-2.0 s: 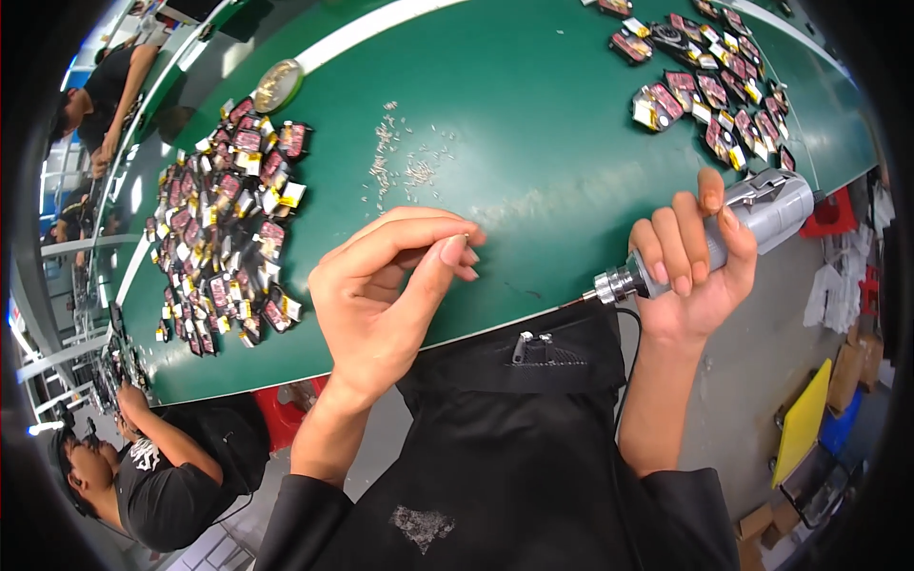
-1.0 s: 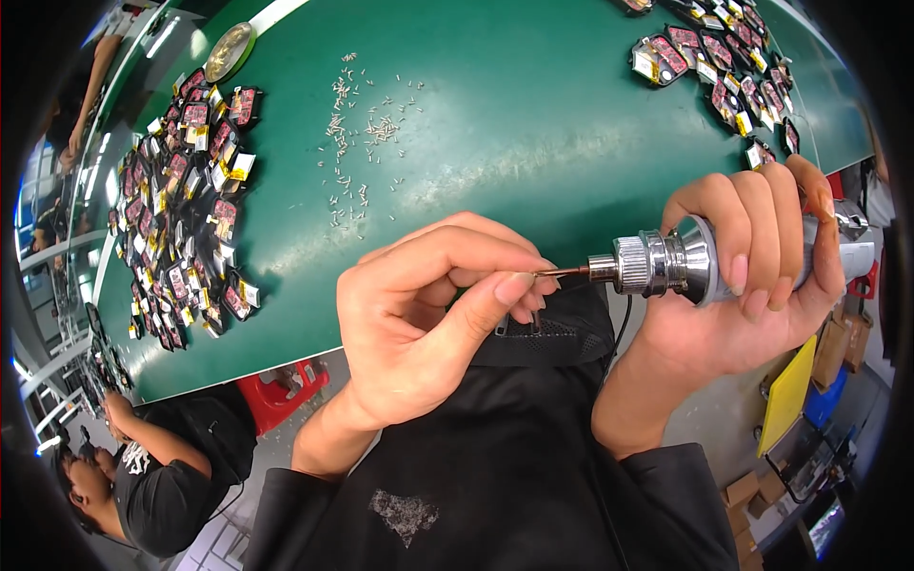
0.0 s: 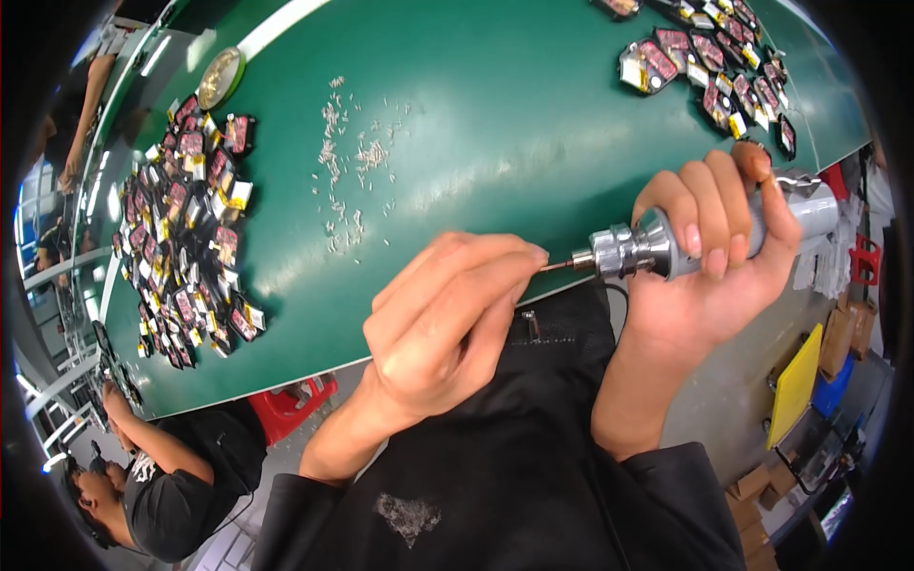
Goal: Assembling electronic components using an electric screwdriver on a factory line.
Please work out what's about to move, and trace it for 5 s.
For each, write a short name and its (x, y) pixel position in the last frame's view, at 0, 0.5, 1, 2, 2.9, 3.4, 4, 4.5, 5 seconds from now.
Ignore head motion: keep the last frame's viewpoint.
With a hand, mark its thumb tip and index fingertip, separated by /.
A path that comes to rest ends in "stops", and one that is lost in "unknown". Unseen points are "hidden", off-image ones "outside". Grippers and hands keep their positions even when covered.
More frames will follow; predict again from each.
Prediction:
grey electric screwdriver: (707, 234) (711, 223) (705, 192) (666, 301) (786, 277) (753, 242) (741, 237) (686, 222) (693, 225)
black and pink module with battery: hidden outside outside (588, 205) (604, 264) (598, 265) (567, 275) (170, 316) hidden
tiny silver screw: (541, 268) (531, 250) (530, 254) (499, 380) (639, 268) hidden hidden hidden hidden
left hand: (498, 270)/(524, 257) outside outside (550, 199)/(570, 173) (544, 277)/(569, 244) (540, 280)/(572, 245) (528, 310)/(551, 271) (206, 270)/(183, 242) (318, 200)/(318, 177)
right hand: (781, 188)/(770, 175) (718, 184)/(709, 182) (684, 166)/(675, 159) (635, 289)/(626, 282) (854, 264)/(831, 248) (808, 207)/(775, 210) (772, 211)/(755, 206) (713, 192)/(693, 179) (715, 196)/(699, 191)

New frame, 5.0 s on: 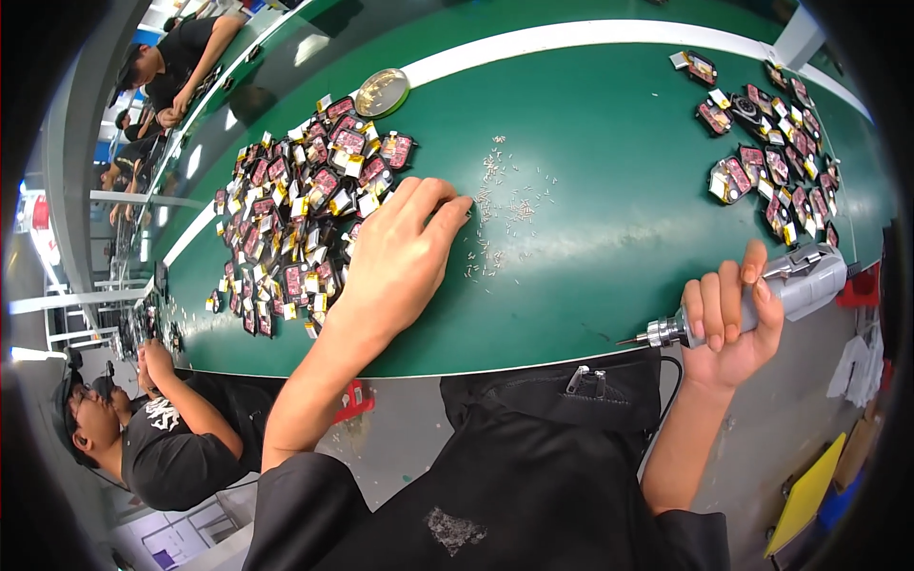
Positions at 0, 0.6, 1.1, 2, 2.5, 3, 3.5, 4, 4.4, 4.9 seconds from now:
grey electric screwdriver: (745, 303) (743, 306) (740, 311) (731, 369) (732, 364) (758, 312) (764, 290) (769, 303) (738, 364) (721, 366)
black and pink module with battery: (684, 1) (684, 1) (684, 1) (684, 1) (684, 1) (684, 1) (541, 6) (593, 108) (634, 278) (664, 297)
tiny silver screw: hidden (423, 207) (533, 314) (584, 375) (607, 373) (621, 328) (634, 326) hidden hidden hidden
left hand: (452, 222)/(461, 203) (426, 216)/(423, 208) (525, 318)/(540, 308) (575, 369)/(580, 376) (590, 372)/(591, 370) (557, 356)/(544, 363) outside (641, 115)/(658, 82) (668, 281)/(694, 260) (656, 322)/(681, 295)
right hand: (764, 282)/(754, 276) (767, 288)/(754, 281) (770, 281)/(760, 274) (806, 352)/(796, 325) (791, 341)/(779, 325) (784, 287)/(773, 286) (764, 268)/(757, 265) (759, 286)/(748, 289) (700, 361)/(692, 357) (699, 349)/(692, 343)

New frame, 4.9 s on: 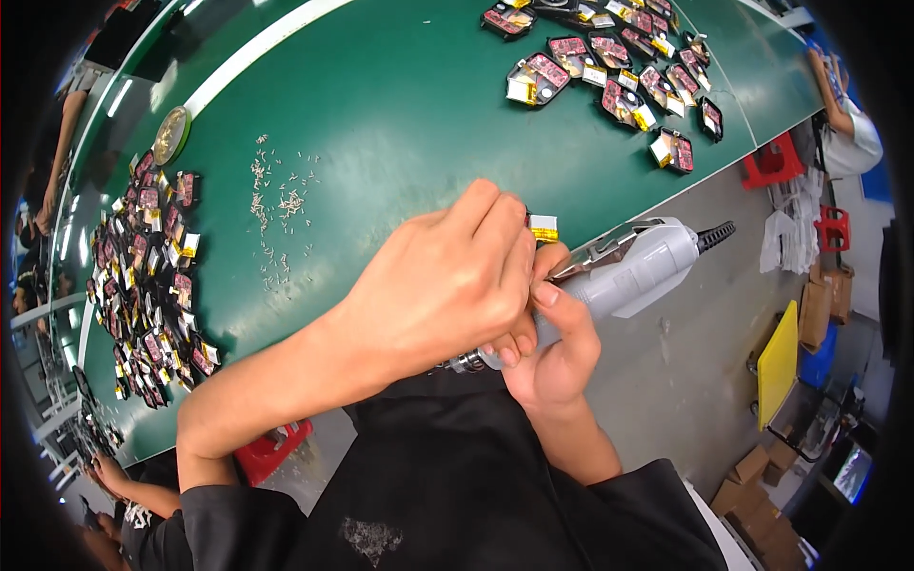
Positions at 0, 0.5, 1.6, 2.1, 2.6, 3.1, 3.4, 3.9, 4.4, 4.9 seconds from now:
grey electric screwdriver: (586, 297) (713, 306) (647, 182) (672, 212) (620, 215) (613, 221) stops
black and pink module with battery: (533, 231) (524, 246) (511, 243) (133, 322) hidden hidden hidden hidden hidden hidden
large heap of black and pink modules: (146, 283) (146, 283) (146, 283) (146, 283) (154, 273) (169, 274) (180, 271) (161, 274) (162, 269) (175, 270)
left hand: (485, 269)/(504, 230) (485, 278)/(501, 235) (479, 281)/(496, 235) (200, 309)/(165, 278) (138, 261)/(116, 236) (131, 307)/(105, 286) (120, 337)/(102, 328) (108, 335)/(84, 317) (106, 223)/(99, 204) (105, 226)/(112, 212)
right hand: (547, 285)/(536, 281) (769, 298)/(753, 273) (648, 123)/(625, 154) (761, 205)/(742, 153) (635, 178)/(624, 173) (624, 181)/(620, 181) (623, 179)/(623, 176) (629, 183)/(619, 179) stops

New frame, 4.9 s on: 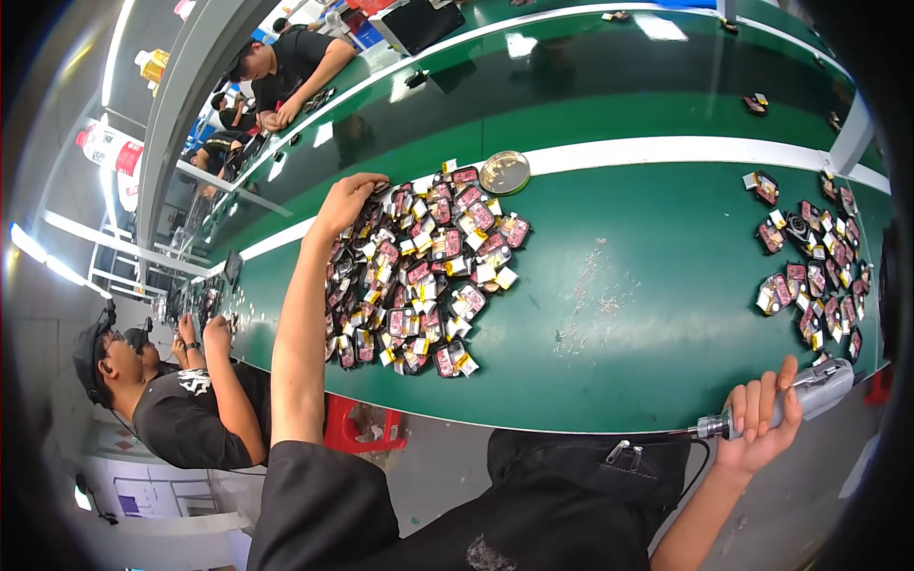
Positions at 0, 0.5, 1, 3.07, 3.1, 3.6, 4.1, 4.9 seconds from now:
grey electric screwdriver: (774, 405) (776, 403) (776, 408) (755, 438) (754, 438) (754, 445) (751, 438) (783, 385)
tiny silver screw: hidden hidden hidden (642, 434) (643, 434) (643, 438) (657, 426) (674, 400)
large heap of black and pink modules: (414, 264) (405, 268) (414, 267) (389, 258) stops
left hand: (370, 186)/(380, 178) (324, 181)/(337, 168) (368, 189)/(382, 181) (638, 425)/(643, 433) (638, 424)/(643, 433) (639, 429)/(643, 435) (646, 428)/(643, 427) (647, 118)/(630, 93)
right hand: (793, 385)/(786, 382) (793, 382)/(787, 378) (797, 388)/(792, 381) (813, 422)/(809, 406) (812, 422)/(808, 405) (814, 430)/(809, 415) (804, 426)/(799, 409) (792, 364)/(785, 360)

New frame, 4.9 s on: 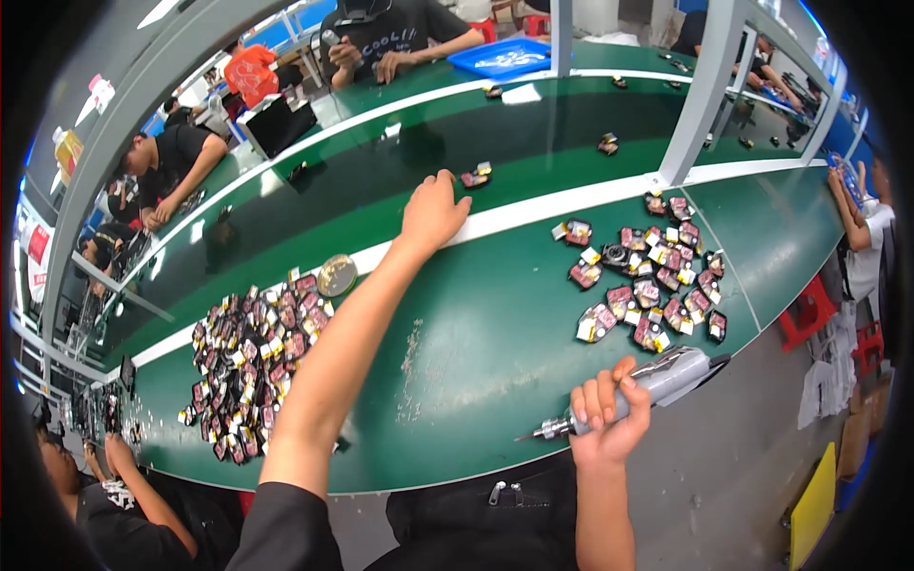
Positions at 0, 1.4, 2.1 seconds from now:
grey electric screwdriver: (628, 397) (606, 455) (616, 475)
black and pink module with battery: (476, 176) (538, 417) (555, 434)
tiny silver screw: (517, 440) (503, 504) hidden
left hand: (465, 201)/(450, 181) (527, 385)/(533, 372) (533, 456)/(551, 431)
right hand: (631, 377)/(622, 377) (609, 443)/(600, 444) (605, 481)/(596, 476)

